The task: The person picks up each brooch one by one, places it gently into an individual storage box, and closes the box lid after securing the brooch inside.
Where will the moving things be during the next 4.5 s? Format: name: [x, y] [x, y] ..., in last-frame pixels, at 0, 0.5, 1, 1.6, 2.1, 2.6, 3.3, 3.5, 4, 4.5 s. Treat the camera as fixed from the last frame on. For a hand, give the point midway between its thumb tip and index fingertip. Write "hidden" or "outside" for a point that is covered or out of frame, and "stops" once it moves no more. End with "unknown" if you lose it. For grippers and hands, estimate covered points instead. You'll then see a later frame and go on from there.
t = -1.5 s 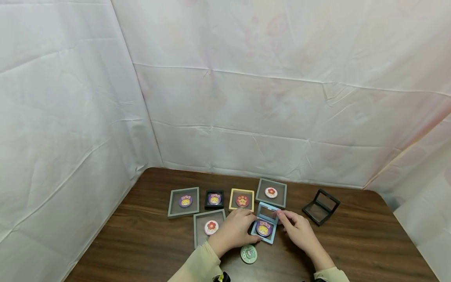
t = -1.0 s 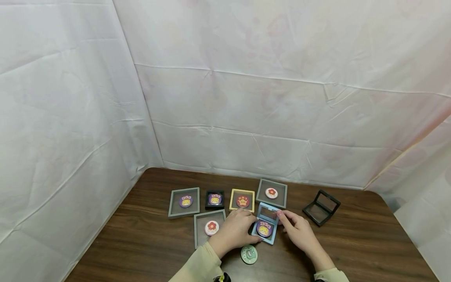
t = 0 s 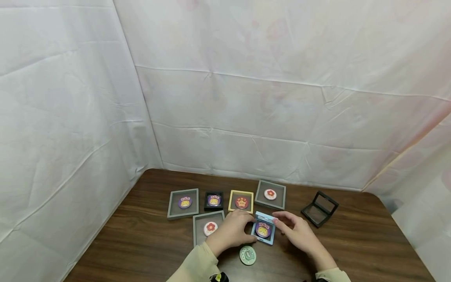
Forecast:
right hand: [272, 219] [273, 225] [271, 230] [268, 234] stops

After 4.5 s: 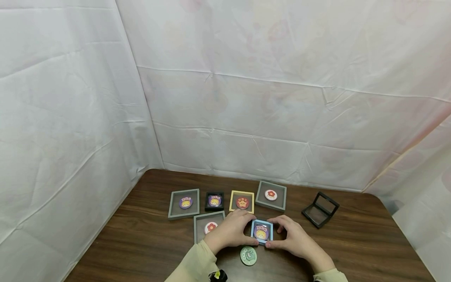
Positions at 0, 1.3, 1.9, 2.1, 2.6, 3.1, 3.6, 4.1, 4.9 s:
light blue display box with purple paw brooch: [262, 232] [265, 230] [268, 224] stops
left hand: [257, 233] [256, 231] [254, 232] [253, 232] [253, 234] [253, 243] [252, 252] [250, 254] [250, 256]
right hand: [266, 234] [270, 232] [275, 225] [275, 224] [277, 223] [300, 219] [325, 223] [339, 212] [330, 214]

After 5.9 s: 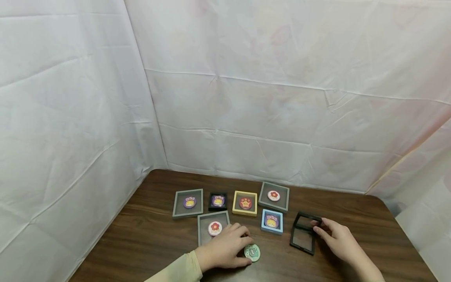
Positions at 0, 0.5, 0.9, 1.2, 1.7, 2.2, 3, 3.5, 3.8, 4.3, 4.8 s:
round green brooch: [252, 252] [253, 252] [266, 246] [279, 242] [290, 238] [293, 240] [294, 242] [297, 240] stops
left hand: [253, 255] [253, 255] [266, 250] [280, 245] [291, 241] [294, 243] stops

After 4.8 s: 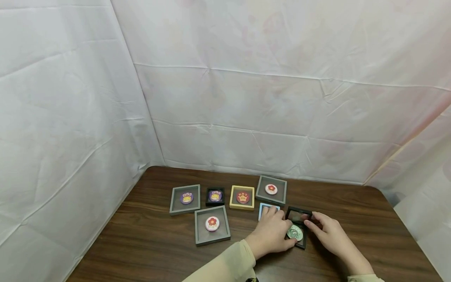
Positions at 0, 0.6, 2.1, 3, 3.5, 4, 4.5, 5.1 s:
right hand: [305, 223] [305, 222] [306, 223] [298, 238] stops

